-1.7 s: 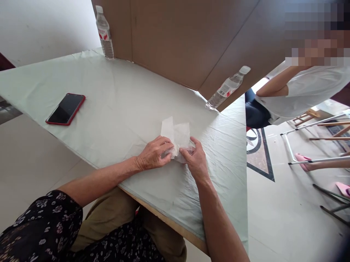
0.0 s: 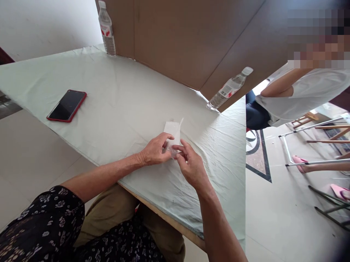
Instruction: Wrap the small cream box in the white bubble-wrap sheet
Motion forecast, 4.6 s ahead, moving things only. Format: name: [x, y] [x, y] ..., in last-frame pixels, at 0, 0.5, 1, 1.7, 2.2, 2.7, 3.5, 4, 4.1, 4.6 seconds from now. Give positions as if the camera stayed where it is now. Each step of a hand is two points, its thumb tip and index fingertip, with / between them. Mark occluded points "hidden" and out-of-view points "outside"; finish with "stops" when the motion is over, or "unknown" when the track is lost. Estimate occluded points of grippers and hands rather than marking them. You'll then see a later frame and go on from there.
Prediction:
white bubble-wrap sheet: [173, 136] [172, 136] [172, 135] [172, 135] [174, 134] [175, 136] [174, 139] [173, 147] [172, 148] [171, 156]
left hand: [170, 151]/[174, 141] [170, 149]/[172, 147] [170, 149]/[179, 145] [170, 150]/[178, 141] [170, 149]/[177, 144] [169, 149]/[175, 144] [169, 147]/[170, 135] [172, 149]/[170, 142] [173, 150]/[169, 144] [164, 156]/[170, 149]
right hand: [177, 154]/[177, 139] [181, 149]/[177, 136] [179, 141]/[176, 133] [172, 128]/[175, 127] [175, 124]/[175, 124] [177, 124]/[177, 124] [177, 137]/[177, 138] [175, 147]/[173, 147] [175, 150]/[173, 149] [174, 161]/[170, 153]

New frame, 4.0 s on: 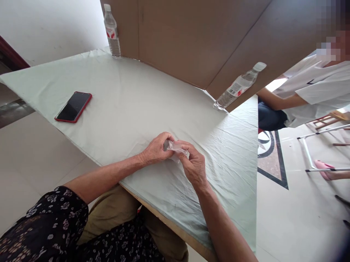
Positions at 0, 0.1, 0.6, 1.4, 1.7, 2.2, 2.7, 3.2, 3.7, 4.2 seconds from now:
white bubble-wrap sheet: [176, 148] [175, 150] [174, 158] [172, 148] [172, 146] [173, 145] [172, 148] [171, 150] stops
left hand: [175, 151]/[173, 143] [176, 152]/[172, 146] [166, 158]/[172, 151] [171, 144]/[163, 147] [171, 150]/[174, 137] [171, 150]/[177, 139] [170, 150]/[175, 144] [171, 152]/[174, 147] [170, 150]/[173, 149] [173, 148]/[174, 148]
right hand: [177, 149]/[175, 149] [177, 152]/[175, 151] [176, 163]/[173, 155] [170, 156]/[178, 135] [171, 154]/[179, 136] [173, 152]/[182, 136] [173, 152]/[181, 138] [173, 153]/[180, 139] [174, 152]/[180, 139] [175, 149]/[180, 138]

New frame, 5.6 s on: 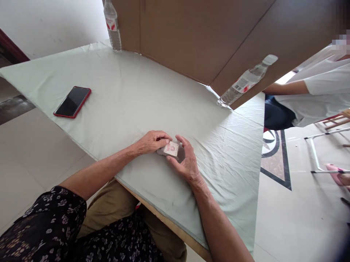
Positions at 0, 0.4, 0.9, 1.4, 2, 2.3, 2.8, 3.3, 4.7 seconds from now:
white bubble-wrap sheet: [171, 149] [172, 147] [173, 147] [173, 146] [173, 146] [173, 146] [170, 145] [173, 137] [173, 135]
left hand: [169, 142]/[172, 142] [165, 140]/[169, 131] [165, 153]/[174, 131] [163, 149]/[172, 128] [164, 150]/[174, 132] [164, 149]/[172, 130] [167, 151]/[173, 140] [169, 147]/[172, 121] [168, 136]/[163, 132]
right hand: [168, 155]/[177, 136] [170, 153]/[180, 135] [171, 155]/[181, 135] [179, 151]/[183, 137] [174, 153]/[181, 136] [178, 151]/[182, 138] [177, 144]/[173, 145] [187, 113]/[184, 115] [186, 130]/[186, 130]

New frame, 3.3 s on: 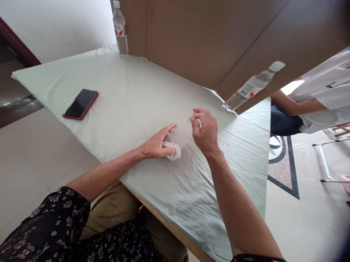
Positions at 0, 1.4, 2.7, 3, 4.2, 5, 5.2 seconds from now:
white bubble-wrap sheet: [178, 141] [178, 139] [178, 136] [179, 136] [173, 146] stops
small cream box: [171, 149] [174, 148] [174, 148] [174, 148] [174, 148] [220, 152] [218, 153]
left hand: [174, 151]/[177, 125] [173, 140]/[168, 135] [160, 129]/[162, 127] [164, 138]/[169, 125] [158, 143]/[170, 136] [159, 147]/[173, 135] [159, 147]/[172, 136]
right hand: [192, 118]/[189, 119] [191, 134]/[190, 135] [198, 134]/[201, 131] [199, 134]/[201, 130] [213, 147]/[213, 142] [213, 150]/[221, 140] [179, 160]/[183, 145]

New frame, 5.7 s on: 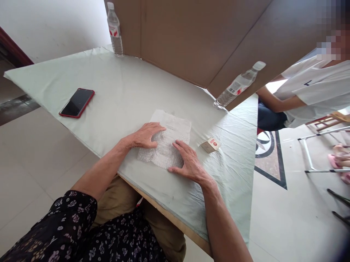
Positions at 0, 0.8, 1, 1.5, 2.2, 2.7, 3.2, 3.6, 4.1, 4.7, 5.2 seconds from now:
white bubble-wrap sheet: [166, 139] [166, 139] [166, 139] [166, 139] [166, 139] [167, 134] [169, 128] stops
small cream box: [210, 146] [212, 145] [201, 139] [166, 140] [167, 140] [166, 140] [167, 139] [167, 139] [168, 140] hidden hidden
left hand: [154, 144]/[166, 131] [152, 144]/[165, 132] [152, 144]/[165, 131] [152, 144]/[166, 130] [152, 144]/[166, 131] [162, 136]/[167, 131] [165, 136]/[163, 136] [166, 134]/[163, 136] [165, 134]/[164, 137] [161, 134]/[163, 131] [153, 134]/[152, 129]
right hand: [168, 169]/[172, 143] [207, 147]/[216, 140] [194, 144]/[203, 133] [166, 146]/[169, 133] [169, 155]/[171, 141] [171, 152]/[169, 154] [171, 136]/[172, 139] [173, 136]/[173, 139] [177, 134]/[177, 135] [167, 142]/[164, 141] [169, 142]/[162, 139]

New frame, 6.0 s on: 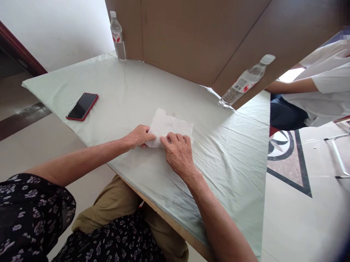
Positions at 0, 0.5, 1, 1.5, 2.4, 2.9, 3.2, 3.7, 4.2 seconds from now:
white bubble-wrap sheet: [170, 130] [174, 129] [177, 132] [180, 137] [174, 134] [174, 132] [175, 133] [175, 131] [173, 135]
left hand: [155, 139]/[153, 138] [162, 137]/[159, 136] [165, 140]/[167, 140] [164, 143]/[172, 142] [165, 145]/[172, 130] [166, 142]/[168, 140] [166, 142]/[168, 141] [166, 142]/[173, 140] [166, 142]/[166, 130]
right hand: [169, 144]/[162, 141] [167, 143]/[164, 140] [178, 141]/[174, 141] [182, 142]/[194, 135] [171, 139]/[181, 125] [179, 141]/[180, 127] [176, 131]/[184, 126] [172, 127]/[175, 130] [173, 132]/[170, 131]

